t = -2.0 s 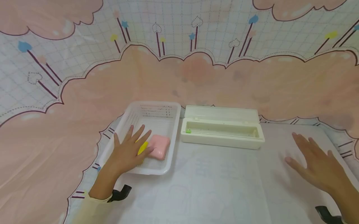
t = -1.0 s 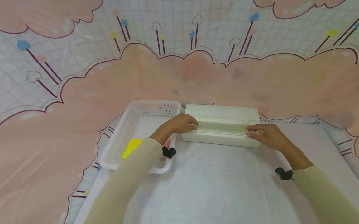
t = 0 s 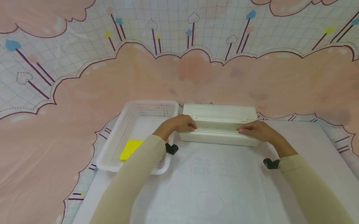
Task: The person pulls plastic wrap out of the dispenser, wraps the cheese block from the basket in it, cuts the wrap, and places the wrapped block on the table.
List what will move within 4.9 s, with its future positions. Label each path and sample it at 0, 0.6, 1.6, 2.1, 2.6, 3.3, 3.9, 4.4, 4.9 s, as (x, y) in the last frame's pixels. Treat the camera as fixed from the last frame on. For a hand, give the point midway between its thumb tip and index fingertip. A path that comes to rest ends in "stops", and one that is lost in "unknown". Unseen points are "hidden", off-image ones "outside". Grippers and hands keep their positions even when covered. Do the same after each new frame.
clear plastic wrap sheet: hidden hidden (218, 130) (218, 129) (218, 126) (220, 124) (218, 124) (218, 124) (220, 122)
left hand: (191, 130) (190, 130) (189, 129) (189, 127) (190, 124) (190, 120) (189, 118) (188, 118) (189, 114)
right hand: (234, 131) (235, 135) (237, 132) (237, 130) (239, 126) (243, 123) (243, 122) (246, 118) (251, 115)

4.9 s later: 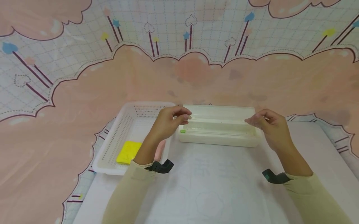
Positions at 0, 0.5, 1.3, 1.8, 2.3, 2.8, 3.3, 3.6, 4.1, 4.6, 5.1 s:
clear plastic wrap sheet: (218, 124) (219, 125) (220, 128) (223, 125) (222, 132) (223, 147) (222, 153) (225, 147) (224, 147) (222, 162) (220, 168)
left hand: (187, 117) (185, 120) (183, 125) (185, 119) (181, 134) (183, 164) (181, 171) (182, 158) (179, 159) (183, 186) (184, 202)
right hand: (249, 118) (253, 120) (260, 124) (266, 120) (269, 133) (268, 162) (266, 178) (275, 170) (273, 165) (256, 192) (251, 206)

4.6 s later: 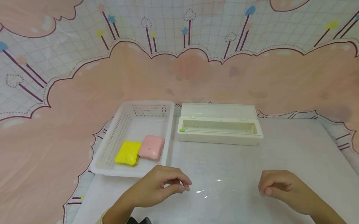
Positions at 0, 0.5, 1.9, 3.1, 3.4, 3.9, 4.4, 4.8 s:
clear plastic wrap sheet: (222, 162) (220, 168) (220, 170) stops
left hand: (183, 187) (184, 202) (185, 201) (190, 183) (189, 184) (182, 190) (154, 133) (153, 135)
right hand: (258, 192) (253, 206) (249, 208) (242, 185) stops

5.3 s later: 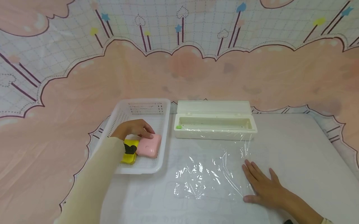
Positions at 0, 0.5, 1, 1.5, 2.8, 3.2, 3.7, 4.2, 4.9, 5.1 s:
pink cheese block: (149, 146) (147, 145) (144, 136) (170, 140) (215, 168) stops
left hand: (150, 136) (146, 135) (137, 129) (156, 136) (202, 166) (203, 170) (203, 169) (188, 189) (177, 193) (177, 186)

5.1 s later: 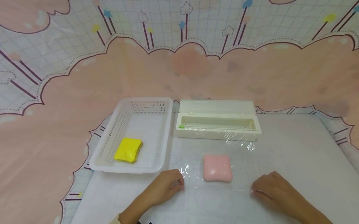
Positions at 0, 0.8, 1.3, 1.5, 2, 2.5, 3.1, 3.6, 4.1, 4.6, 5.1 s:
pink cheese block: (218, 168) (218, 168) (218, 168) (218, 168) (218, 168) (216, 165) (218, 147) (217, 143) (219, 141) (217, 142) (214, 142)
clear plastic wrap sheet: (218, 164) (217, 159) (216, 158) (216, 158) (217, 158) (217, 156) (218, 145) (217, 142) (219, 140) (217, 140) (211, 142)
left hand: (179, 187) (179, 167) (182, 161) (200, 169) (206, 176) (207, 174) (207, 145) (207, 138) (209, 137) (205, 136) (180, 132)
right hand: (248, 193) (243, 173) (242, 167) (227, 171) (220, 179) (218, 169) (219, 144) (219, 139) (221, 138) (220, 138) (202, 129)

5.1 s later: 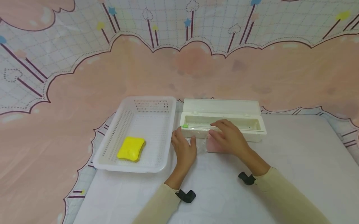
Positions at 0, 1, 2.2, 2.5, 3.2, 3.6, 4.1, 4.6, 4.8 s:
green slide cutter: (185, 126) (186, 125) (192, 126) (194, 126) (197, 126) (197, 127) (198, 127) (200, 127) (207, 127)
right hand: (206, 129) (182, 125) (189, 125) (191, 125) (192, 125) (193, 126) (196, 126) (197, 127) (204, 127)

